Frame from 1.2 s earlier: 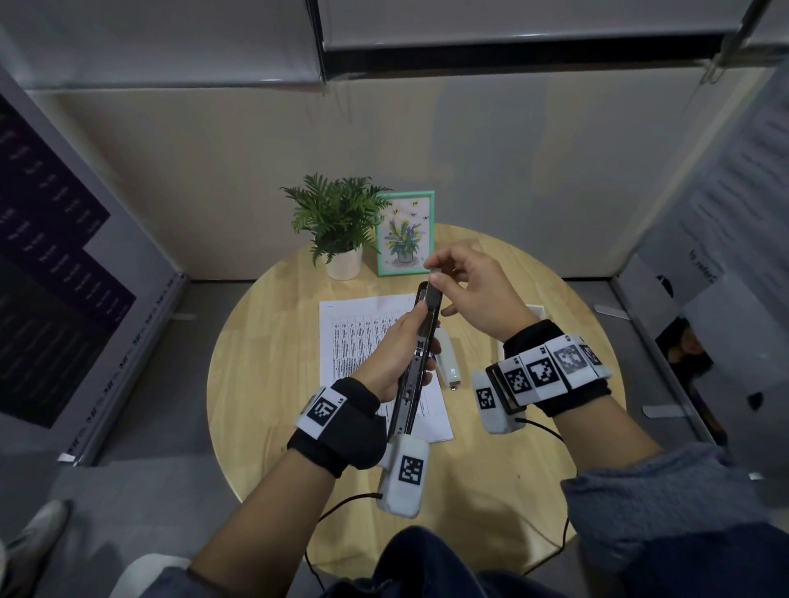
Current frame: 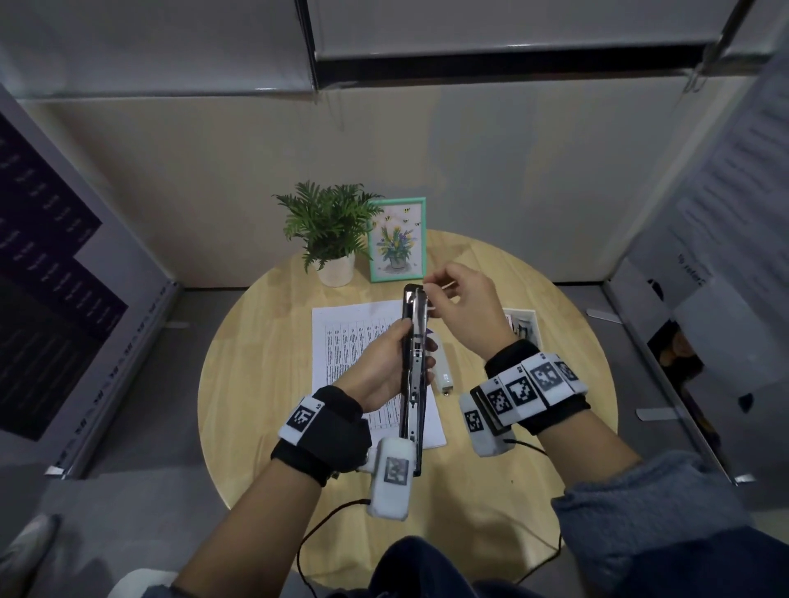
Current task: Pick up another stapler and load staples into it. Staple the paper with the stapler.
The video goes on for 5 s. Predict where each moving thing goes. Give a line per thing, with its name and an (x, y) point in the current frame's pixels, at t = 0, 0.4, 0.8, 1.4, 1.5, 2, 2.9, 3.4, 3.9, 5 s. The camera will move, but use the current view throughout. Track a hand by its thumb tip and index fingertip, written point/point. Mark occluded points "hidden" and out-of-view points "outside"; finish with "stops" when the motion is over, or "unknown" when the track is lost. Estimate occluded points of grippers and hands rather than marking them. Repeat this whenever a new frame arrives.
black stapler: (414, 364) (365, 356) (380, 347) (459, 383) (463, 391) (411, 390) (444, 370) (480, 354) (464, 342) (474, 361)
printed paper sheets: (355, 355) (355, 355) (355, 355) (355, 355) (355, 355) (314, 329) (264, 327) (314, 340) (327, 347) (350, 359)
left hand: (410, 320)/(431, 328) (335, 328)/(355, 328) (365, 337)/(381, 328) (374, 364)/(387, 364) (339, 376)/(349, 370) (329, 370)/(307, 375) (319, 325)/(321, 319) (318, 307)/(320, 287) (331, 302)/(332, 289) (356, 307)/(358, 294)
right hand: (429, 286)/(422, 284) (403, 424)/(376, 347) (395, 325)/(401, 324) (478, 325)/(467, 343) (484, 335)/(475, 353) (404, 347)/(411, 387) (411, 345)/(420, 344) (483, 291)/(467, 341) (466, 294)/(474, 331) (489, 287)/(456, 325)

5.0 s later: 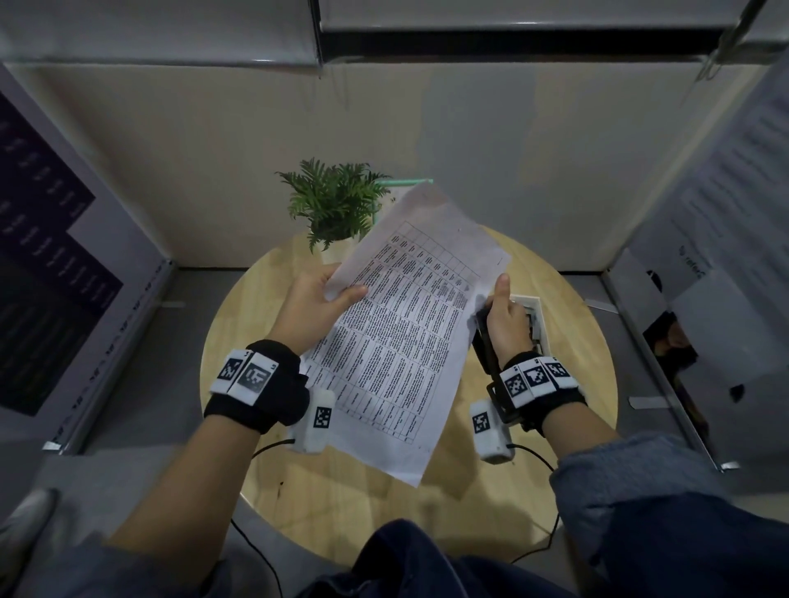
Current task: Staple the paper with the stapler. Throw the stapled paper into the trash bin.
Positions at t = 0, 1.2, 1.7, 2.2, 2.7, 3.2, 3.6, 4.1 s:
black stapler: (485, 344) (490, 346) (481, 360) (453, 338) (465, 334) hidden hidden hidden
printed paper sheets: (401, 330) (413, 333) (370, 325) (350, 325) (360, 315) (357, 203) (395, 336) (392, 389)
left hand: (367, 287)/(369, 274) (378, 292)/(379, 281) (329, 298)/(323, 288) (306, 316)/(302, 298) (317, 306)/(313, 290) (401, 238)/(395, 240) (401, 257)/(384, 266) (418, 263)/(438, 248)
right hand: (502, 270)/(465, 308) (514, 284)/(495, 300) (481, 295)/(489, 324) (452, 308)/(465, 332) (443, 263)/(431, 288) (376, 276)/(372, 261) (400, 208)/(416, 131) (447, 206)/(449, 219)

